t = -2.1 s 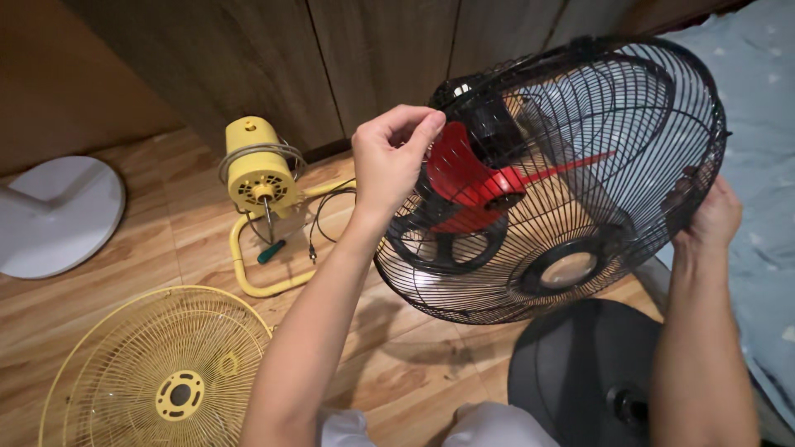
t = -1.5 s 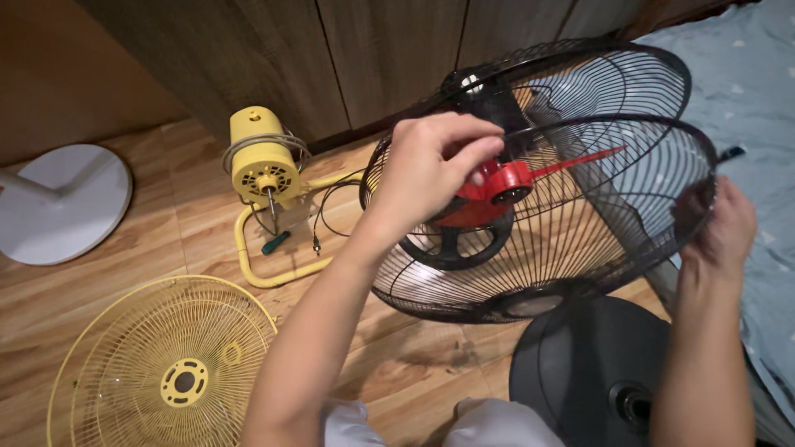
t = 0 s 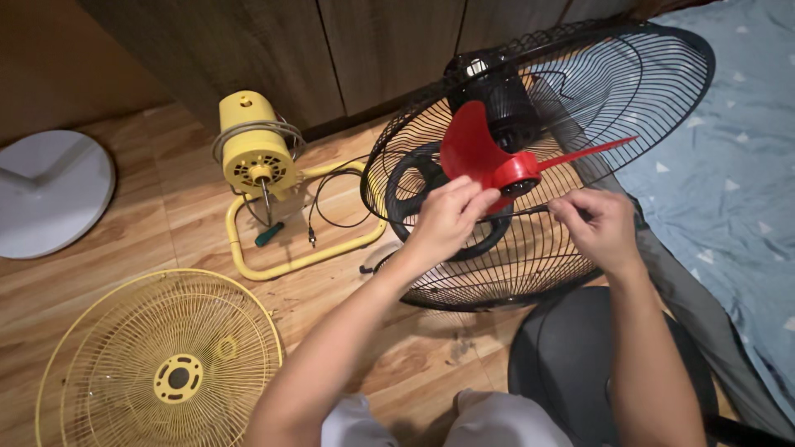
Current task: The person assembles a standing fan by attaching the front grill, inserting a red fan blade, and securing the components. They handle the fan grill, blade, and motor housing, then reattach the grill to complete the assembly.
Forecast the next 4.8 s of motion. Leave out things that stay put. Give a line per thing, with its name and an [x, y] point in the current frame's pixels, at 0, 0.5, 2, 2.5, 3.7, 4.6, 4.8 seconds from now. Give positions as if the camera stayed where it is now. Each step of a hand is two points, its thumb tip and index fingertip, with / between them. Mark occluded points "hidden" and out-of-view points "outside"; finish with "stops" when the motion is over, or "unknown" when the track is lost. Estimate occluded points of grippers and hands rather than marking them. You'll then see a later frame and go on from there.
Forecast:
black front fan grill: [515, 257] [517, 259] [570, 217] [583, 205] [600, 176] [601, 164] [620, 175]
left hand: [493, 197]/[484, 202] [498, 229]/[494, 227] [453, 157]/[451, 192] [442, 152]/[444, 186] [421, 134]/[431, 168] [403, 122]/[418, 157] [426, 134]/[441, 165]
right hand: [553, 203]/[559, 206] [559, 204]/[559, 207] [687, 185]/[737, 144] [459, 258]/[506, 178] [487, 292]/[559, 249] [566, 299]/[544, 289] [676, 311]/[635, 272]

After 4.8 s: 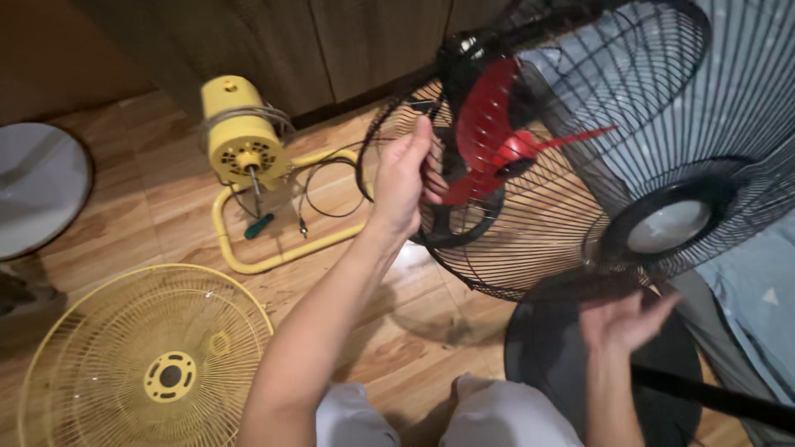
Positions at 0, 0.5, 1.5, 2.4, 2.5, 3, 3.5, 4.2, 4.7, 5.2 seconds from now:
black front fan grill: [615, 161] [634, 172] [599, 138] [596, 145] [593, 142] [584, 134] [537, 160] [542, 154] [644, 138] [668, 125]
left hand: [419, 122]/[435, 155] [514, 182]/[533, 245] [456, 176]/[521, 162] [457, 154]/[502, 157] [457, 156]/[500, 159] [466, 157]/[501, 163] [499, 236]/[520, 250] [452, 221]/[477, 213] [405, 124]/[432, 152] [405, 130]/[438, 153]
right hand: [668, 296]/[627, 258] [676, 264]/[644, 237] [710, 255]/[670, 220] [714, 265]/[660, 257] [714, 264]/[657, 273] [700, 257]/[647, 272] [633, 257]/[616, 243] [648, 266]/[628, 286] [685, 267]/[666, 274] [619, 230]/[717, 220]

